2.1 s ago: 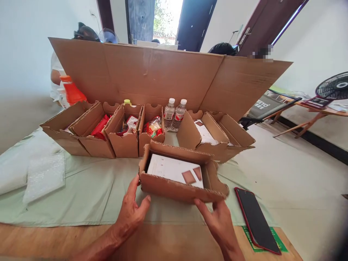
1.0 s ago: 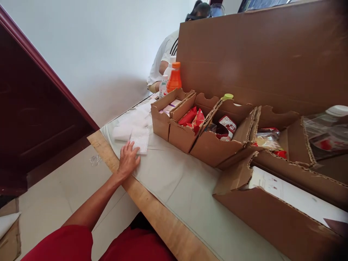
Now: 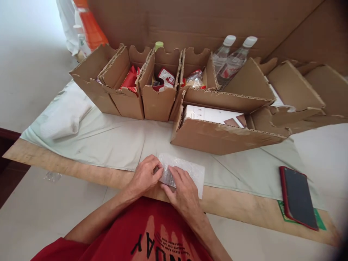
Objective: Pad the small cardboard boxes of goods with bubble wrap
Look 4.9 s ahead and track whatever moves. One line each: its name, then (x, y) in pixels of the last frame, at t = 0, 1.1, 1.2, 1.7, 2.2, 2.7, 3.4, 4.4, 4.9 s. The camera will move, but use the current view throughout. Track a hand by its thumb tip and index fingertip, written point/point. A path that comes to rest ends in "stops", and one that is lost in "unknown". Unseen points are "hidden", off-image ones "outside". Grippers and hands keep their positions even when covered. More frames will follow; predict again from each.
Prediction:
bubble wrap strip: (182, 174) (192, 169) (189, 168) (186, 168) (190, 169) (164, 168) (159, 149) (158, 154) (157, 159)
left hand: (160, 168)/(162, 172) (149, 154)/(145, 141) (149, 152)/(145, 140) (164, 160)/(170, 158) (152, 159)/(153, 157) (150, 126)/(154, 114) (151, 160)/(152, 147) (149, 163)/(151, 155) (147, 161)/(149, 151)
right hand: (167, 180)/(166, 167) (234, 183)/(242, 178) (243, 186)/(257, 179) (212, 174)/(211, 164) (230, 173)/(229, 175) (171, 198)/(173, 177) (182, 177)/(186, 162) (167, 174)/(161, 168) (165, 170)/(162, 162)

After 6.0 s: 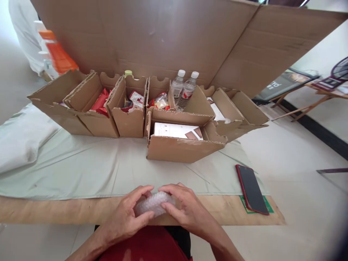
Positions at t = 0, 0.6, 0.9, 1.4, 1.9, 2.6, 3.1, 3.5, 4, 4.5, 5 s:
cardboard box holding a white carton: (182, 138) (182, 138) (182, 138) (182, 138) (182, 138) (165, 132) (188, 162) (202, 166) (207, 148) (213, 144) (192, 109)
bubble wrap strip: (155, 204) (222, 129) (207, 132) (204, 131) (206, 133) (199, 127) (214, 165) (216, 181) (210, 170) (210, 168) hidden
left hand: (147, 210)/(154, 191) (147, 177)/(153, 172) (149, 178)/(155, 173) (150, 179)/(156, 175) (147, 160)/(139, 140) (137, 163)/(126, 140) (153, 167)/(152, 150) (162, 178)/(156, 156) (182, 188)/(179, 157) (182, 181)/(182, 155) (169, 140)/(168, 134)
right hand: (166, 204)/(159, 198) (234, 125)/(239, 125) (211, 130)/(210, 127) (203, 129)/(203, 130) (216, 153)/(222, 138) (190, 159)/(205, 135) (197, 189)/(219, 174) (215, 195)/(231, 178) (206, 178)/(205, 176) (210, 178)/(210, 180) (196, 152)/(193, 151)

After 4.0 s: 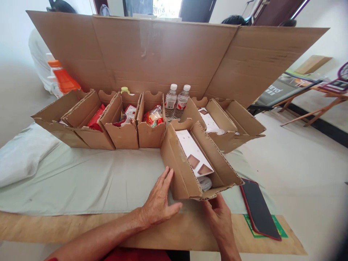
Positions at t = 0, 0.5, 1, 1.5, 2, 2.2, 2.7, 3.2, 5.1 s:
cardboard box holding a white carton: (196, 161) (200, 157) (181, 121) stops
cardboard box holding a red and clear snack bag: (152, 120) (152, 120) (152, 120) (152, 120) (154, 119) (156, 123) (197, 187) (192, 166) (173, 152)
left hand: (176, 204)/(172, 169) (175, 196)/(174, 167) (163, 151)/(163, 145) (162, 161)/(164, 155) (146, 234)/(152, 219) (133, 225)/(140, 212) (124, 196)/(129, 184) (154, 184)/(153, 165) (116, 246)/(133, 221)
right hand: (200, 193)/(201, 190) (205, 192)/(206, 195) (190, 164)/(189, 163) (191, 166)/(187, 165) (153, 131)/(150, 123) (155, 139)/(153, 143) (251, 231)/(256, 218) (201, 193)/(207, 184) unknown

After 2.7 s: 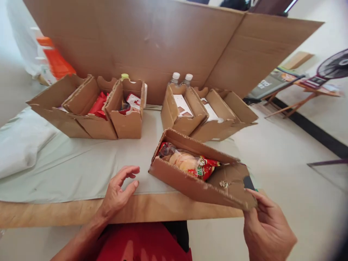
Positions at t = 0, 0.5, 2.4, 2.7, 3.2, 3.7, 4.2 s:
cardboard box holding a red and clear snack bag: (198, 170) (192, 154) (188, 141) stops
folded bubble wrap piece: hidden hidden (11, 139) (11, 139) outside (80, 171) (68, 174)
left hand: (136, 180)/(138, 169) (163, 169)/(160, 152) (134, 221)/(146, 201) (19, 165)/(5, 153) outside (49, 171)/(61, 169) unknown
right hand: (247, 201)/(250, 191) (204, 175)/(208, 167) unknown

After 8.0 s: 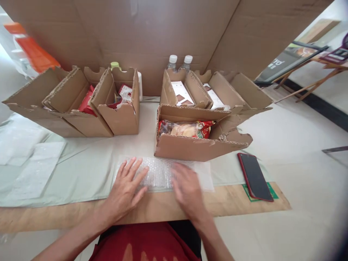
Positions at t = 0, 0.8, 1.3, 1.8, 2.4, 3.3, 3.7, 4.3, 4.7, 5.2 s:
cardboard box holding a red and clear snack bag: (196, 135) (193, 133) (189, 132) stops
long bubble wrap strip: (163, 175) (170, 174) (162, 174) (163, 173) (142, 195) (133, 167) (132, 180) (131, 181) (129, 176) (128, 175)
left hand: (140, 182)/(146, 167) (163, 162)/(158, 138) (146, 181)/(154, 174) (119, 169)/(116, 159) (129, 146)/(136, 135) (130, 182)/(128, 162) (123, 206)/(128, 190) (121, 203)/(127, 189) (126, 196)/(124, 181) (119, 178)/(118, 168)
right hand: (175, 178)/(169, 168) (210, 148)/(209, 144) (159, 181)/(153, 174) (204, 165)/(204, 160) (159, 218)/(164, 192) (151, 201)/(141, 194) (142, 201)/(136, 199) (145, 199)/(140, 192) (140, 191)/(134, 183) (135, 187)/(131, 177)

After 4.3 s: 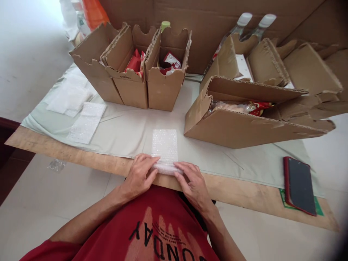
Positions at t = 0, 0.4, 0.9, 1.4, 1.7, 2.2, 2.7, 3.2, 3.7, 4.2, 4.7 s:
cardboard box holding a red and clear snack bag: (250, 115) (250, 115) (250, 115) (250, 115) (250, 115) (263, 119) (274, 107) (231, 138) (235, 145) (219, 127) (215, 111)
long bubble wrap strip: (165, 153) (163, 148) (161, 147) (167, 164) (229, 168) (301, 123) (280, 125) (251, 151) (252, 160) (225, 149) (201, 134)
left hand: (155, 168)/(162, 158) (159, 164)/(160, 151) (153, 147)/(153, 140) (166, 164)/(157, 143) (185, 163)/(186, 136) (217, 134)/(239, 135) (210, 132)/(221, 97) (190, 147)/(181, 128) (187, 142)/(181, 118) (190, 136)/(178, 115) (187, 116)/(186, 103)
right hand: (177, 172)/(172, 164) (172, 164)/(167, 156) (167, 159)/(165, 150) (176, 172)/(177, 155) (246, 178)/(239, 167) (300, 120)/(317, 131) outside (252, 164)/(275, 144) (254, 170)/(282, 155) (229, 163)/(242, 151) (216, 147)/(215, 150)

